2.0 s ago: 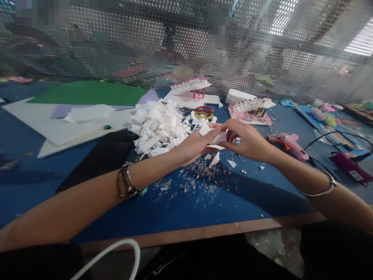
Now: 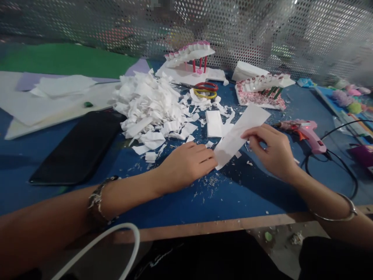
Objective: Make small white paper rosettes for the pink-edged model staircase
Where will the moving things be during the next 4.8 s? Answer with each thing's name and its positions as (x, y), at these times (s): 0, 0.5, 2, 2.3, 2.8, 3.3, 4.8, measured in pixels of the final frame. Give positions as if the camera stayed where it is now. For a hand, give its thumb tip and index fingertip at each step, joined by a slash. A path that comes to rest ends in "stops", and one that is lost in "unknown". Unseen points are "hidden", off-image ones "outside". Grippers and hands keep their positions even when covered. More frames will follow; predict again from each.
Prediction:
left hand: (213, 165)/(214, 166) (212, 165)/(214, 168) (214, 167)/(213, 169) (215, 166)/(212, 168) (220, 167)/(219, 165) (260, 148)/(262, 145) (245, 169)/(241, 158)
right hand: (252, 137)/(242, 139) (259, 133)/(249, 136) (254, 138)/(254, 147) (259, 130)/(269, 150) (253, 137)/(256, 150) (259, 142)/(260, 141) (262, 129)/(251, 142)

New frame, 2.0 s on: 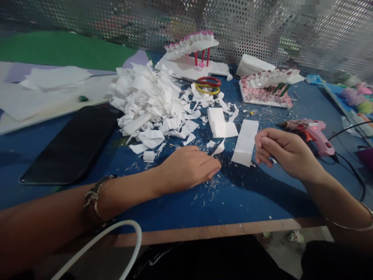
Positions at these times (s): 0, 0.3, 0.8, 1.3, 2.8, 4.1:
left hand: (216, 168)/(214, 170) (217, 168)/(214, 169) (222, 169)/(221, 166) (268, 152)/(269, 148) (249, 171)/(244, 159) (241, 152)/(239, 150)
right hand: (260, 139)/(260, 149) (267, 131)/(276, 153) (259, 139)/(262, 153) (266, 144)/(267, 143) (270, 130)/(257, 143) (271, 131)/(266, 140)

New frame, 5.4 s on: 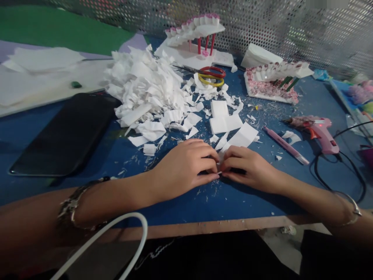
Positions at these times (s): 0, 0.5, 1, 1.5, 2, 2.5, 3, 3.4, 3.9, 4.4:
white paper strip: (237, 143) (237, 142) (236, 143) (232, 144) (220, 144) (217, 143) stops
left hand: (219, 174)/(215, 174) (216, 169)/(214, 168) (216, 175)/(215, 168) (222, 167)/(218, 166) (228, 178)/(220, 178) (228, 181)/(221, 182) (225, 178)/(220, 180) (224, 176)/(221, 177) (226, 183)/(224, 177) (225, 178)/(221, 177)
right hand: (224, 174)/(222, 175) (224, 171)/(225, 171) (223, 175)/(221, 173) (235, 168)/(232, 168) (236, 177)/(235, 179) (235, 180)/(231, 182) (231, 178)/(231, 178) (232, 176)/(232, 176) (234, 179)/(230, 179) (232, 178)/(231, 179)

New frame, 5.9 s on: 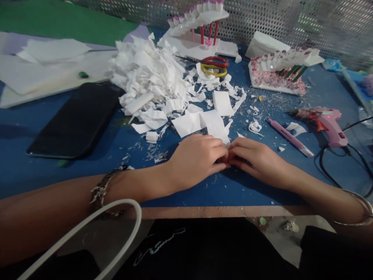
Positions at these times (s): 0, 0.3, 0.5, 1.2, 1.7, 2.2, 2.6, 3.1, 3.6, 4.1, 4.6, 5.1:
white paper strip: (216, 128) (215, 127) (221, 129) (226, 137) (228, 138) (227, 139) (230, 143) (235, 155) (234, 150) stops
left hand: (227, 166)/(221, 162) (228, 156)/(226, 157) (233, 149)/(230, 151) (233, 150)/(230, 152) (231, 150)/(229, 154) (231, 150)/(231, 153) (232, 150)/(232, 153) (233, 150)/(232, 154) (232, 152)/(230, 156) (233, 154)/(234, 158) (239, 160)/(235, 160) (234, 150)/(234, 153)
right hand: (230, 161)/(229, 162) (233, 156)/(232, 155) (235, 156)/(235, 146) (241, 153)/(235, 154) (239, 156)/(229, 158) (237, 155)/(234, 156) (238, 155)/(233, 156) (236, 155)/(234, 151) (237, 160)/(237, 164) (238, 156)/(237, 158) (237, 157)/(242, 159) (239, 159)/(232, 160)

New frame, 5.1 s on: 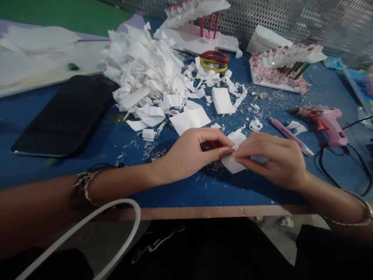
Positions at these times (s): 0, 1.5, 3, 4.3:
left hand: (235, 149)/(235, 152) (236, 152)/(234, 150) (238, 151)/(240, 152) (239, 160)/(239, 156)
right hand: (241, 159)/(234, 159) (240, 150)/(239, 152) (243, 157)/(237, 154) (240, 154)/(245, 156)

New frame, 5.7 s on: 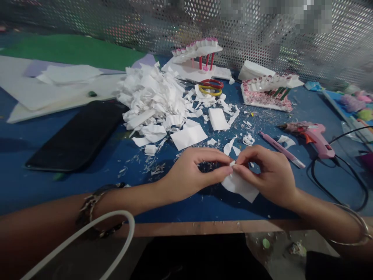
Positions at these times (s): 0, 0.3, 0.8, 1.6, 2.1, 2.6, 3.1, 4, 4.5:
white paper strip: (238, 180) (240, 179) (234, 175) (227, 168) (227, 171) (229, 173) (235, 176) (238, 181) (239, 184)
left hand: (232, 168)/(234, 168) (233, 168)/(233, 167) (232, 166)/(227, 167) (230, 166)/(228, 169) (231, 167)/(226, 171) (234, 170)/(227, 174) (230, 168)/(231, 174) (229, 168)/(234, 167) (232, 167)/(231, 168)
right hand: (233, 164)/(238, 167) (235, 166)/(238, 167) (238, 171)/(231, 169) (240, 175)/(230, 167) (237, 170)/(229, 166) (238, 171)/(231, 169) (237, 165)/(237, 168) stops

